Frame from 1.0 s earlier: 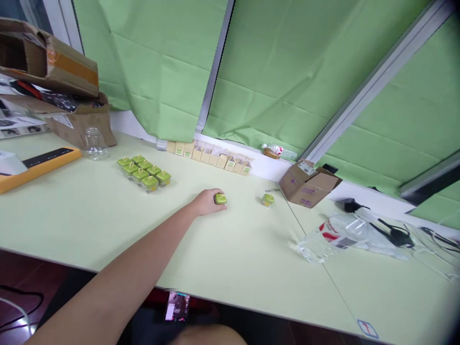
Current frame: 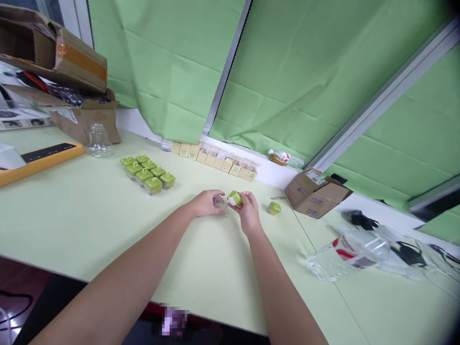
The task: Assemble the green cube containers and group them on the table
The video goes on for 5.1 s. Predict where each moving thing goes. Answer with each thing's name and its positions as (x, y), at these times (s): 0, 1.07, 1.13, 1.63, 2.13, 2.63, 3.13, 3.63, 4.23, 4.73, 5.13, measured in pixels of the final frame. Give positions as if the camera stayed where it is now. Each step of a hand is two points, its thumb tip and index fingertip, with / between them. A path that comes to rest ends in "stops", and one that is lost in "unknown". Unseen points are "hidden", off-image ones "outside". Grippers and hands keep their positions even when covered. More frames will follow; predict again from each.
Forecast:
green cube container (green lid): (234, 198) hidden hidden (227, 204) (223, 200) (223, 200) (221, 193) (223, 194) (225, 199) (218, 190) (218, 190)
small white insert: (231, 201) (229, 205) (229, 205) (231, 208) (230, 198) (231, 198) (240, 196) hidden hidden (228, 204) (228, 204)
clear plastic container base: (219, 202) (202, 191) stops
left hand: (224, 213)/(224, 197) (225, 205)/(239, 197) (226, 205)/(240, 197) (227, 210)/(239, 198) (228, 208)/(231, 197) (228, 209)/(233, 197) (229, 202)/(227, 189) (229, 204)/(228, 190) (228, 207)/(238, 194) (225, 196)/(223, 184) (225, 196)/(224, 183)
right hand: (239, 192)/(239, 196) (229, 200)/(229, 203) (229, 200)/(229, 203) (230, 202)/(228, 207) (228, 199)/(228, 206) (229, 199)/(229, 208) (235, 196)/(237, 198) (234, 196)/(231, 193) (229, 199)/(228, 198) (239, 197)/(240, 195) (234, 195)/(235, 192)

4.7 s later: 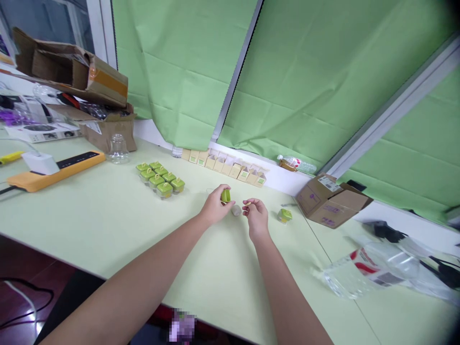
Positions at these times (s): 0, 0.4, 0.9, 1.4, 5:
green cube container (green lid): (226, 196) (226, 196) (231, 202) (233, 207) (231, 195)
left hand: (233, 202)/(231, 190) (233, 202)/(232, 189) (234, 208)/(242, 195) (232, 208)/(243, 199) (238, 201)/(235, 188)
right hand: (247, 204)/(248, 201) (242, 201)/(243, 198) (237, 202)/(234, 202) (238, 205)/(234, 210) unknown

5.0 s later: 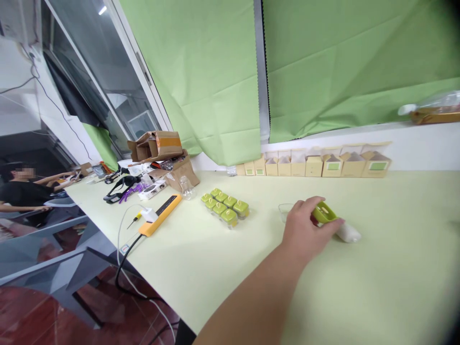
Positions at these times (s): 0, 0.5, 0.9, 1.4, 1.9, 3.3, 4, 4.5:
green cube container (green lid): (324, 214) (325, 217) (325, 213) (351, 217) (343, 213) (325, 225) (329, 216) (329, 214)
small white insert: (349, 233) (349, 233) (349, 233) hidden hidden (338, 224) (347, 219) (344, 217)
left hand: (346, 223)/(328, 200) (344, 222)/(328, 201) (346, 221)/(330, 199) (379, 231)/(361, 203) (376, 225)/(350, 199) (336, 233)/(339, 211) (337, 215)/(344, 213) (333, 213)/(343, 214)

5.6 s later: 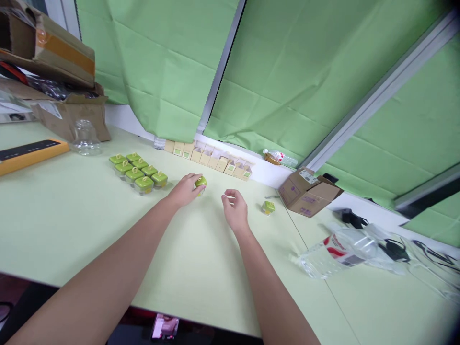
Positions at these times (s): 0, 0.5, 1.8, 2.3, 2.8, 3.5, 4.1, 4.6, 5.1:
green cube container (green lid): (201, 182) (210, 194) (209, 199) (199, 198) (158, 193) (155, 192) (155, 191) (152, 193) (152, 193)
green cube container (green lid): (268, 206) (268, 206) (268, 206) (268, 206) (266, 205) (264, 203) (228, 200) (212, 201) (209, 204)
clear plastic container base: (201, 190) (210, 202) hidden hidden hidden hidden hidden hidden hidden
left hand: (204, 186)/(205, 177) (215, 200)/(217, 191) (217, 204)/(216, 198) (205, 204)/(198, 200) (167, 195)/(160, 191) (165, 198)/(164, 187) (165, 198)/(162, 181) (210, 216)/(210, 193) (214, 214)/(213, 203)
right hand: (223, 195)/(225, 193) (207, 206)/(210, 194) (226, 201)/(227, 195) (248, 199)/(247, 196) (258, 200)/(264, 194) (263, 203)/(260, 199) (233, 197)/(231, 193) (219, 200)/(217, 198) (213, 200)/(211, 202)

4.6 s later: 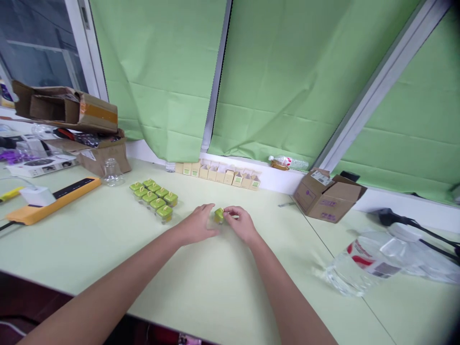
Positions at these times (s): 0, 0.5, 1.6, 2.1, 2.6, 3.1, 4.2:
green cube container (green lid): (218, 216) (215, 219) (224, 212) (223, 214) (219, 218) (213, 205) (218, 215)
clear plastic container base: (214, 222) hidden hidden (203, 208) stops
left hand: (217, 231)/(216, 208) (222, 229)/(220, 218) (213, 216)/(221, 204) (218, 224)/(231, 209) (221, 230)/(232, 213) (220, 213)/(218, 200) (220, 220)/(227, 209)
right hand: (226, 214)/(224, 212) (219, 214)/(218, 216) (218, 214)/(219, 213) (219, 214)/(218, 216) (221, 222)/(221, 222) (226, 213)/(231, 219) (223, 212)/(223, 214)

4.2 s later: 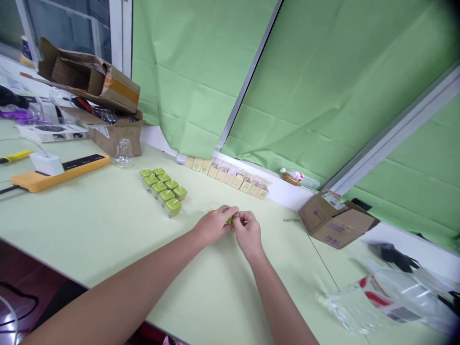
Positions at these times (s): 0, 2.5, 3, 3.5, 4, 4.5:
left hand: (230, 224)/(239, 215) (232, 225)/(229, 212) (235, 226)/(231, 214) (233, 225)/(232, 213) stops

